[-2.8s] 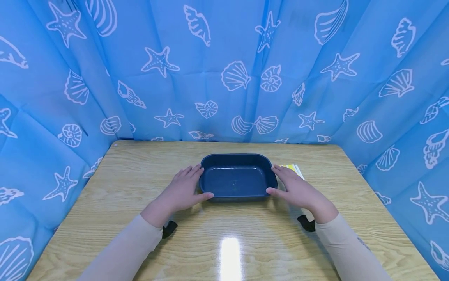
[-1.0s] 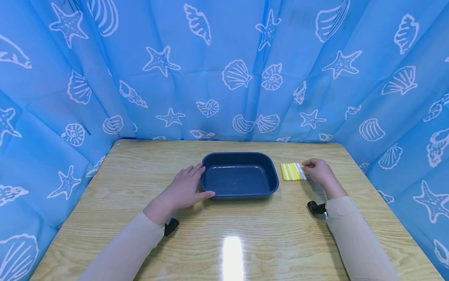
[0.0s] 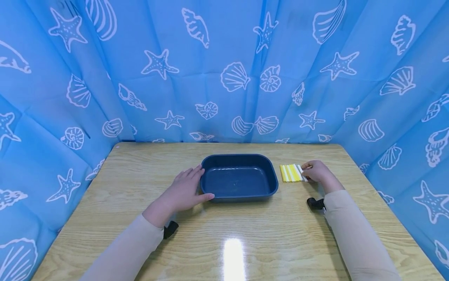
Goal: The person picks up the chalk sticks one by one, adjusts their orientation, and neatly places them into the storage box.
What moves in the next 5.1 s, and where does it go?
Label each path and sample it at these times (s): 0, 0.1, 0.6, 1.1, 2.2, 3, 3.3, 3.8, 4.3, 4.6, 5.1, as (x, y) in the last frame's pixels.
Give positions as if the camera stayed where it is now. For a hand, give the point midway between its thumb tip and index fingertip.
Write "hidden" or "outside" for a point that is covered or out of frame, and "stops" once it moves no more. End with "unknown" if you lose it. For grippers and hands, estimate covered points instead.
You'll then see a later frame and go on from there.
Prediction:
white chalk stick: (303, 173) (303, 173) (306, 174) (306, 172) (297, 164) (278, 162) (268, 159) (253, 157) (240, 158) (231, 159) (223, 168)
right hand: (302, 171) (302, 171) (304, 173) (303, 170) (295, 162) (276, 159) (266, 157) (251, 155) (237, 156) (228, 158) (219, 167)

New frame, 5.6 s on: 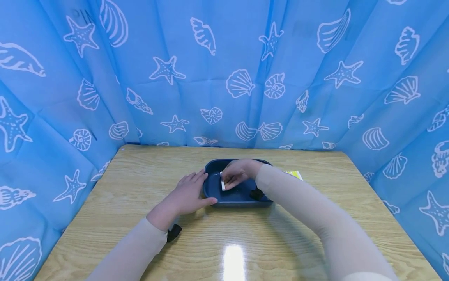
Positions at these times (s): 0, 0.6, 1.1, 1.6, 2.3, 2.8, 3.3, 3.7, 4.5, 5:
right hand: (219, 181) (219, 186) (219, 186) (220, 184) (228, 176) (235, 172) (247, 174) (256, 175) (285, 178) (294, 174)

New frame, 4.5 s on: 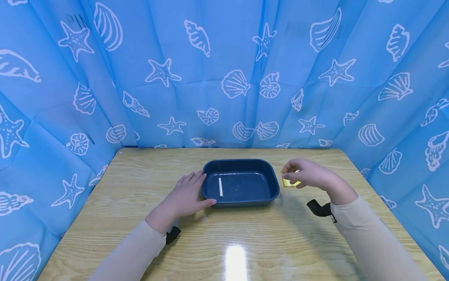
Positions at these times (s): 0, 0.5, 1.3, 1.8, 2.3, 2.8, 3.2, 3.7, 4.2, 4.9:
white chalk stick: (298, 176) (298, 176) (298, 176) (299, 177) (299, 177) (300, 177) (301, 177) (302, 175) (299, 168) (283, 162)
right hand: (282, 176) (291, 172) (298, 171) (297, 173) (298, 174) (298, 176) (299, 175) (301, 172) (296, 165) (280, 159)

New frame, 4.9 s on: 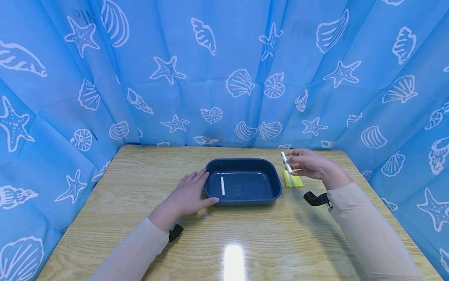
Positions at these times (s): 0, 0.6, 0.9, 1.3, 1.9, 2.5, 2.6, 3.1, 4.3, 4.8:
white chalk stick: (287, 162) (265, 159) (255, 160) (242, 165) (234, 175) (230, 183) (229, 184) (227, 184) stops
right hand: (283, 159) (262, 157) (252, 159) (240, 163) (231, 175) (227, 183) (226, 184) (224, 185) (234, 178) (244, 175)

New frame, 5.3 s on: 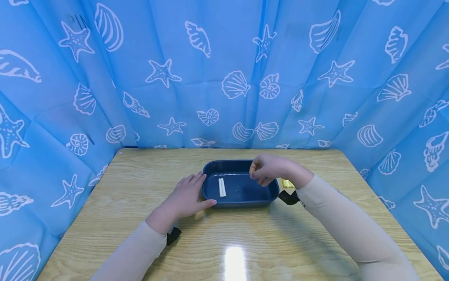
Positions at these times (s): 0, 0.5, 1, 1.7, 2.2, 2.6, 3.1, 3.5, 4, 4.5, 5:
right hand: (250, 177) (265, 178) (279, 179) (294, 173) (298, 169) (298, 170) (296, 174) stops

